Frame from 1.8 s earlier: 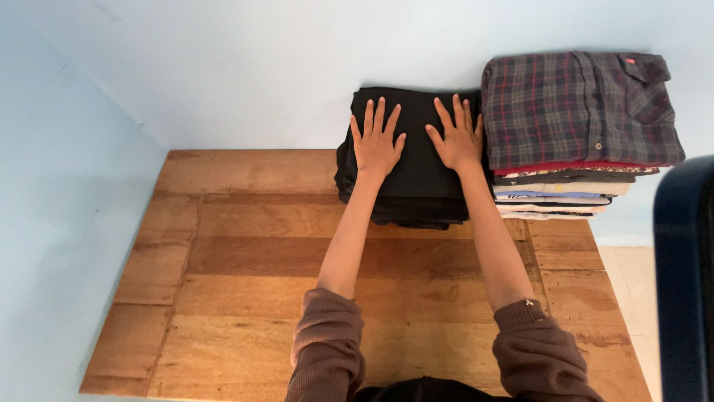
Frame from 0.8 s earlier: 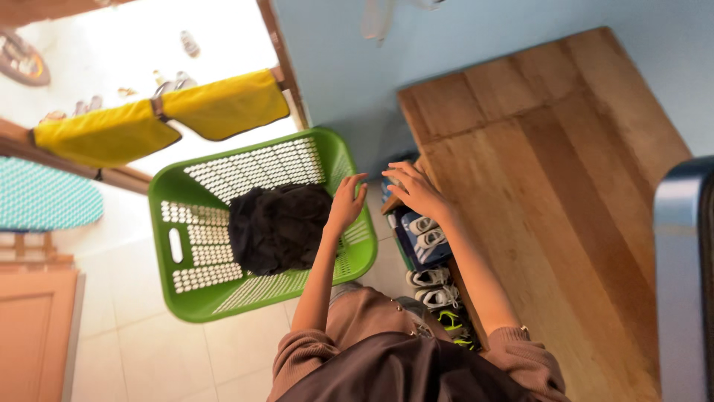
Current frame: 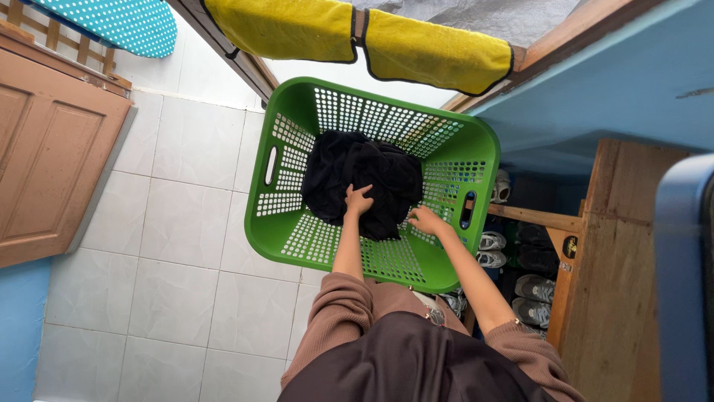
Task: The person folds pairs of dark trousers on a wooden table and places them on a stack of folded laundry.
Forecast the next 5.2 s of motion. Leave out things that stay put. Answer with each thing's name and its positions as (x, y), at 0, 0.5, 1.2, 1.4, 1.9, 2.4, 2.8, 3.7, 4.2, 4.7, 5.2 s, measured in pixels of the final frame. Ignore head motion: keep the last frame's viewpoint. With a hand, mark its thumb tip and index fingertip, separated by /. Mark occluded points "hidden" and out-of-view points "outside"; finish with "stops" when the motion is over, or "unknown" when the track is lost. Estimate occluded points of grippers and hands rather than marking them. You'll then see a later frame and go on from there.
dark trousers: (379, 188) (391, 185) (551, 191) (606, 177) (700, 300) outside (640, 389) (549, 317) (580, 303) (550, 302) (545, 307)
left hand: (375, 196)/(376, 177) (425, 192)/(432, 184) (487, 151)/(506, 118) (564, 103)/(616, 67) outside outside outside (585, 256)/(601, 247) (624, 195)/(630, 195) (618, 196)/(649, 190) (652, 190)/(670, 183)
right hand: (403, 220)/(404, 215) (418, 181)/(421, 168) outside outside outside outside outside (604, 381)/(620, 389) outside outside outside

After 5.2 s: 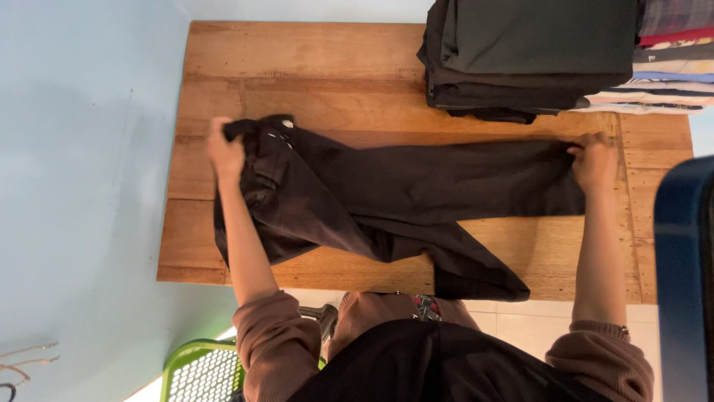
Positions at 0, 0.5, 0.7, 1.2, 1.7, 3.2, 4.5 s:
dark trousers: (385, 195) (382, 181) (380, 185) (376, 188) (373, 191) (388, 184) (402, 191)
left hand: (240, 131)/(228, 120) (270, 174)/(245, 154) (252, 185)/(246, 179) (235, 221)/(222, 224) (233, 160)/(201, 154) (367, 231)/(370, 198) (325, 186)/(313, 162)
right hand: (572, 145)/(578, 142) (496, 181)/(514, 153) (496, 182)/(514, 154) (494, 182)/(514, 153) (495, 150)/(501, 139) (473, 244)/(471, 231) (519, 191)/(530, 167)

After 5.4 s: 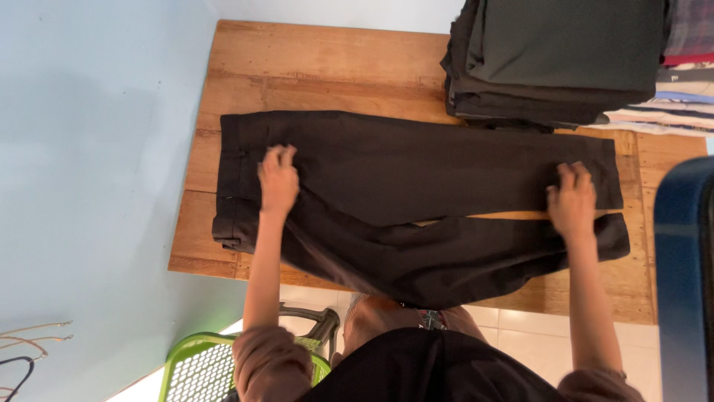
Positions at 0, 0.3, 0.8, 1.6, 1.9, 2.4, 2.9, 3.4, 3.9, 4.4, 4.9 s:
dark trousers: (407, 201) (403, 198) (401, 187) (399, 188) (406, 182) (407, 185) (397, 182) (377, 181) (369, 172) (378, 182) (398, 184)
left hand: (297, 172)/(298, 152) (378, 272)/(381, 251) (398, 273)/(392, 246) (262, 185)/(270, 176) (338, 199)/(333, 149) (286, 181)/(284, 175) (270, 118)/(268, 113) (227, 141)/(206, 129) (212, 121)/(197, 107) (253, 138)/(239, 119) (390, 155)/(393, 140)
right hand: (545, 187)/(554, 168) (432, 247)/(440, 235) (426, 258)/(427, 247) (514, 195)/(514, 185) (495, 171)/(502, 160) (493, 171)/(501, 161) (481, 161)/(484, 151) (341, 139)/(345, 130) (313, 126)/(323, 120) (334, 136)/(341, 124) (479, 170)/(487, 162)

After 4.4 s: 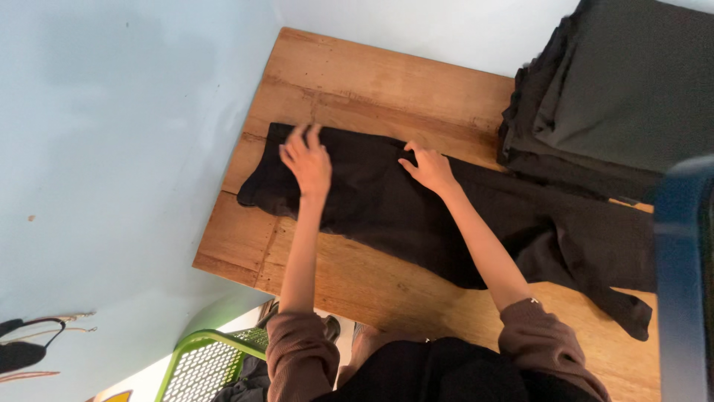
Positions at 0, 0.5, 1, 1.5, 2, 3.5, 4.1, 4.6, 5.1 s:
dark trousers: (441, 218) (459, 223) (467, 220) (470, 213) (465, 217) (490, 217) (469, 224) (459, 220) (456, 218)
left hand: (323, 150)/(315, 130) (460, 193)/(467, 179) (478, 188)/(474, 179) (483, 165)/(483, 158) (473, 176)/(469, 171) (386, 137)/(385, 125) (334, 147)/(298, 122) (310, 152)/(287, 129) (343, 222)/(362, 195)
right hand: (402, 161)/(410, 151) (547, 225)/(555, 218) (692, 265)/(682, 240) (687, 221)/(694, 216) (664, 236)/(697, 231) (606, 218)/(611, 214) (458, 218)/(464, 191) (459, 217)/(464, 190) (434, 257)/(406, 234)

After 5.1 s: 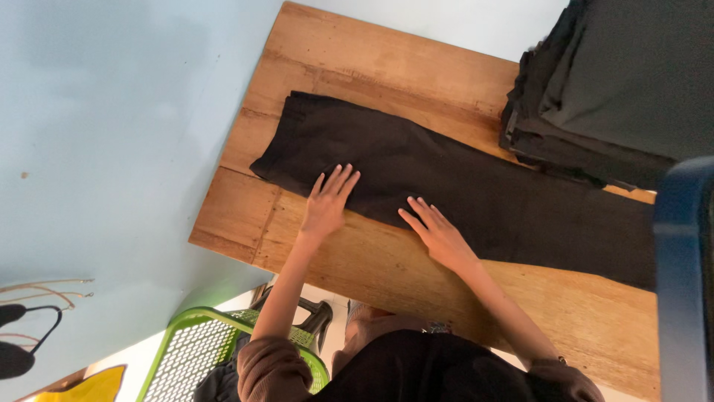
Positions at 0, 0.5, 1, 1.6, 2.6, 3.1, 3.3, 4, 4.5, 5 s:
dark trousers: (452, 195) (452, 200) (453, 197) (447, 199) (438, 208) (437, 207) stops
left hand: (337, 200)/(357, 172) (340, 234)/(351, 193) (416, 237)/(422, 206) (393, 286)/(408, 267) (286, 135)/(273, 130) (284, 126)/(267, 121) (294, 141)/(264, 128) (333, 160)/(329, 136) (419, 193)/(412, 166) (451, 214)/(448, 186)
right hand: (428, 235)/(401, 211) (466, 253)/(433, 227) (458, 250)/(457, 238) (418, 268)/(409, 244) (420, 146)/(428, 144) (420, 142)/(427, 142) (422, 142)/(429, 141) (357, 249)/(343, 219) (439, 207)/(449, 179) (649, 244)/(681, 237)

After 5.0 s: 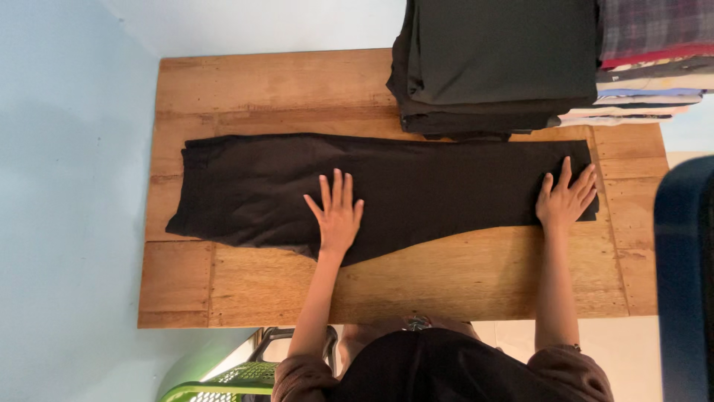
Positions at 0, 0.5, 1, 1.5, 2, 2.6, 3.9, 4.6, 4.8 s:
dark trousers: (379, 195) (374, 195) (379, 204) (361, 195) (337, 200) (335, 202) (381, 217) (337, 212) (339, 209)
left hand: (366, 202)/(354, 177) (434, 229)/(443, 214) (438, 209)/(451, 200) (328, 204)/(317, 189) (256, 196)/(241, 187) (278, 192)/(252, 173) (361, 229)/(347, 203) (241, 235)/(264, 225) (248, 236)/(265, 227)
right hand: (547, 173)/(569, 158) (559, 186)/(578, 185) (515, 193)/(541, 181) (384, 242)/(374, 219) (387, 227)/(383, 206) (373, 215)/(377, 186) (453, 225)/(449, 185) (262, 242)/(261, 197) (263, 236)/(262, 195)

